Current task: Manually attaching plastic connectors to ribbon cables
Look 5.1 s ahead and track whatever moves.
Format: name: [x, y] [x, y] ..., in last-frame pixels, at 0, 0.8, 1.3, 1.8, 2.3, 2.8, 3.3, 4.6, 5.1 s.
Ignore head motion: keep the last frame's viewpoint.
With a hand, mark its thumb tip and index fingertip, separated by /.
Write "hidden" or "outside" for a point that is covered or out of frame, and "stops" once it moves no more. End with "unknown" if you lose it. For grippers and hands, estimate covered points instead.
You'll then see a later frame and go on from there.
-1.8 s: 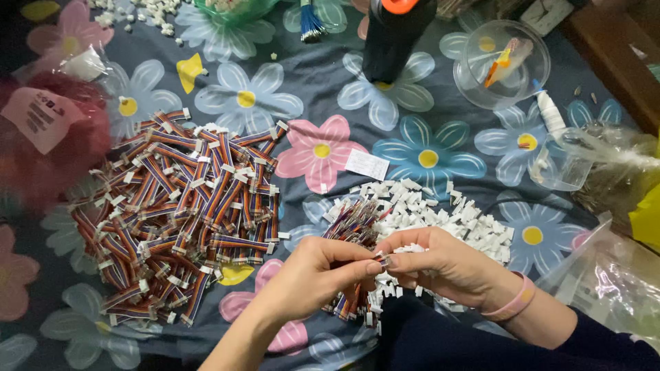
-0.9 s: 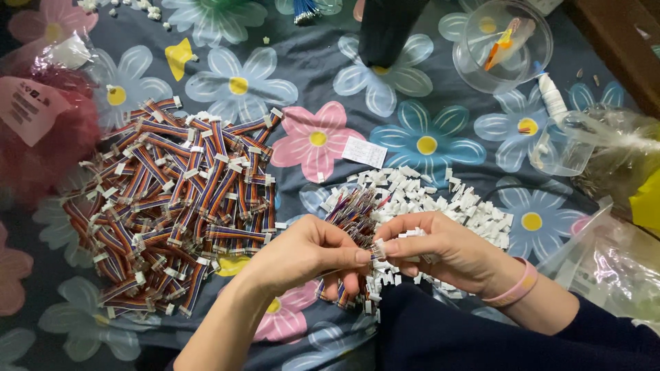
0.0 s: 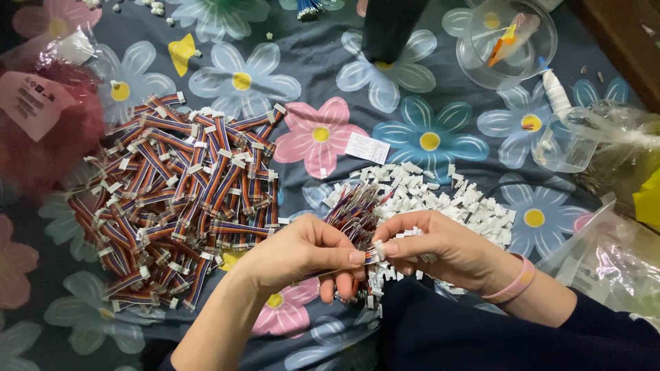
multicolored ribbon cable: [358, 258] [359, 257] [359, 259] [359, 258] [359, 259] [358, 257] [355, 245] [361, 248] [368, 230]
white plastic connector: [378, 248] [376, 247] [377, 251] [377, 251] [376, 253] [373, 253] [370, 239] [375, 245] [384, 230]
left hand: [363, 262]/[364, 276] [368, 262]/[364, 273] [366, 264]/[365, 277] [366, 263]/[366, 276] [367, 263]/[364, 277] [370, 263]/[366, 277] [360, 246]/[350, 272] [367, 246]/[348, 265] [368, 234]/[355, 234]
right hand: [384, 251]/[377, 246] [382, 250]/[377, 245] [383, 254]/[376, 249] [384, 253]/[375, 250] [383, 255]/[375, 249] [375, 253]/[373, 245] [373, 239]/[372, 237] [374, 246]/[374, 246] [385, 230]/[384, 224]

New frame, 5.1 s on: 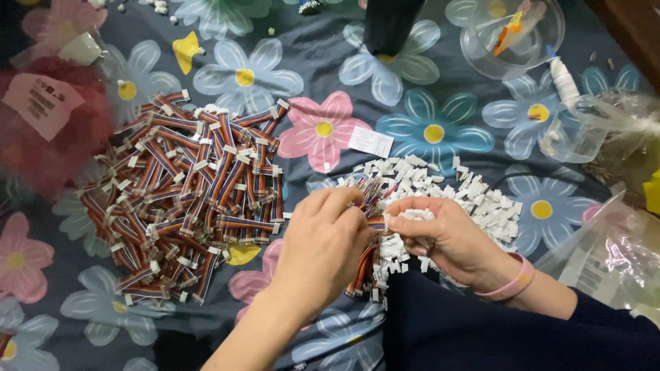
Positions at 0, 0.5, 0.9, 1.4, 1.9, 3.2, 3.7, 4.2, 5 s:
multicolored ribbon cable: [371, 223] [375, 225] [336, 212] hidden hidden hidden hidden hidden hidden
multicolored ribbon cable: hidden hidden hidden hidden [361, 236] [363, 226] [356, 238] [374, 271] [379, 254]
white plastic connector: [388, 223] [389, 224] [358, 212] hidden hidden hidden hidden hidden hidden
handful of white connectors: [416, 215] [415, 218] [414, 215] [423, 228] hidden hidden hidden hidden hidden
left hand: [371, 227]/[358, 227] [370, 233]/[371, 226] [343, 217]/[341, 216] [335, 264]/[320, 263] [364, 238]/[358, 248] [382, 249]/[378, 237] [380, 256]/[386, 242] [384, 254]/[397, 247] [393, 244]/[397, 253]
right hand: [388, 223]/[388, 217] [390, 227]/[386, 221] [388, 215]/[382, 217] [401, 196]/[392, 217] [378, 261]/[378, 270] [372, 262]/[377, 271] [368, 273]/[380, 293] [384, 226]/[372, 245] [389, 224]/[388, 232]

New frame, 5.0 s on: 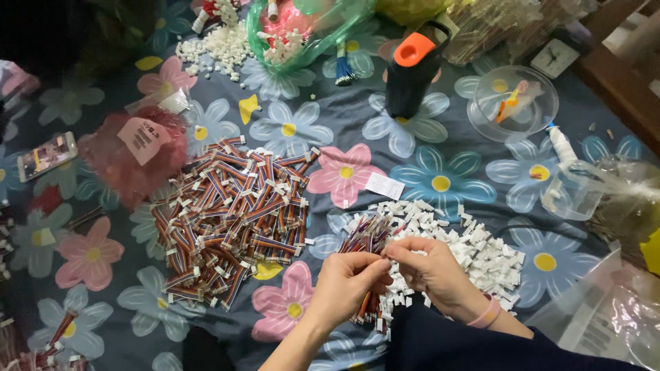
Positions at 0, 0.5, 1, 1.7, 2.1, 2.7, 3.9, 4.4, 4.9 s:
multicolored ribbon cable: [377, 273] [374, 268] [381, 267] [378, 267] [379, 265] [376, 265] [377, 260] [379, 257] [381, 253]
handful of white connectors: hidden [414, 270] [420, 255] stops
left hand: [389, 264]/[392, 273] [384, 260]/[390, 269] [392, 272]/[389, 285] [386, 268]/[388, 277] [386, 268]/[385, 275] [390, 267]/[387, 275] [380, 259]/[380, 277] [383, 258]/[380, 272] [376, 257]/[370, 258]
right hand: [389, 249]/[388, 256] [392, 255]/[379, 250] [396, 260]/[392, 258] [400, 261]/[392, 255] [397, 265]/[392, 257] [392, 267]/[390, 260] [386, 259]/[385, 253] [389, 260]/[389, 254] [395, 253]/[392, 249]

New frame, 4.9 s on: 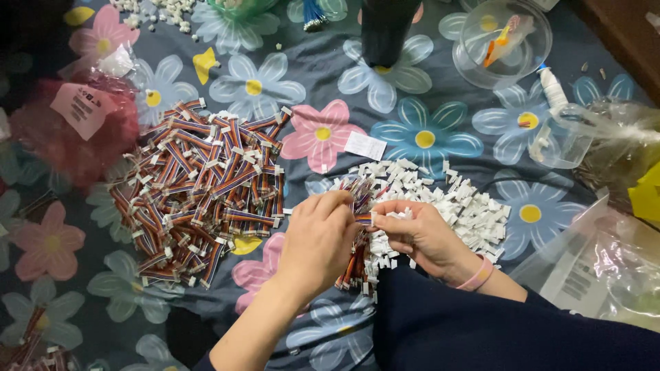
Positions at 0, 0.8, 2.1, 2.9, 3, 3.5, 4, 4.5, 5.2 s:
multicolored ribbon cable: [360, 221] hidden [291, 174] stops
multicolored ribbon cable: hidden hidden [353, 237] [364, 244] [367, 234] [364, 246] [361, 246] [356, 246] [354, 246]
white plastic connector: [374, 220] hidden [275, 156] stops
handful of white connectors: [400, 215] [406, 224] hidden [399, 219] [404, 215] [399, 242] [403, 228] [404, 232] [400, 226]
left hand: [355, 224]/[348, 226] [300, 226]/[299, 207] [358, 230]/[368, 227] [377, 236]/[384, 250] [376, 228]/[381, 241] [373, 243]/[383, 240] [370, 248]/[379, 256] [365, 247]/[368, 256] [364, 252]/[364, 258]
right hand: [375, 218]/[372, 214] [396, 182]/[379, 202] [356, 248]/[357, 256] [363, 223]/[363, 229] [371, 214]/[371, 220] [374, 225]/[358, 212] [372, 244]/[365, 231] [376, 237]/[369, 230] [369, 240]/[366, 232]

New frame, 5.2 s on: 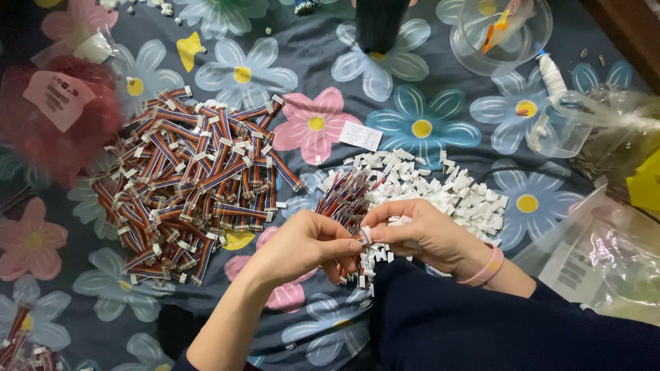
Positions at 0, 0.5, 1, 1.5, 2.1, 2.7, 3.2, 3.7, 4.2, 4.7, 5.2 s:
multicolored ribbon cable: [352, 243] [350, 241] [351, 234] [351, 233] [351, 229] [348, 227] hidden hidden hidden hidden hidden
multicolored ribbon cable: hidden hidden hidden hidden hidden hidden hidden [328, 210] [347, 207] [349, 231] [364, 253]
left hand: [362, 250]/[362, 256] [360, 245]/[358, 256] [361, 238]/[363, 246] [360, 229]/[364, 256] [364, 234]/[363, 255] [355, 228]/[353, 247] [271, 177]/[253, 155] [328, 216]/[328, 222] [361, 223]/[368, 218] [350, 212]/[363, 209] [374, 241]/[386, 247]
right hand: [366, 237]/[364, 228] [362, 239]/[361, 228] [364, 230]/[362, 219] [363, 232]/[361, 222] [364, 229]/[363, 219] [364, 229]/[363, 218] [389, 187]/[378, 195] [346, 237]/[340, 242] [360, 241]/[361, 252] [361, 258]/[372, 270] [367, 219]/[353, 228]

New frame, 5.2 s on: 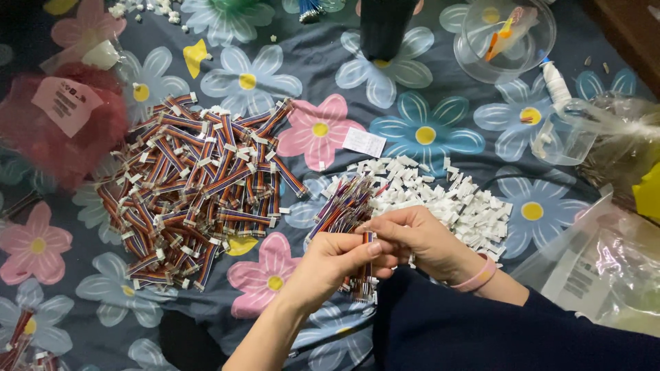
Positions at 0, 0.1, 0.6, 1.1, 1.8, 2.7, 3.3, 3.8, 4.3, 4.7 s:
multicolored ribbon cable: [368, 260] [370, 260] [356, 236] [361, 253] [358, 258] [356, 254] stops
left hand: [379, 248]/[390, 254] [382, 251]/[394, 258] [360, 229]/[370, 227] [372, 249]/[379, 251] [368, 261]/[374, 265] [369, 258]/[363, 266] [366, 254]/[364, 268] [363, 245]/[368, 255] [354, 240]/[359, 255] [354, 252]/[358, 268]
right hand: [371, 225]/[357, 235] [374, 220]/[359, 237] [391, 211]/[363, 210] [375, 239]/[368, 226] [376, 247]/[369, 242] [373, 247]/[370, 241] [369, 245]/[368, 241] stops

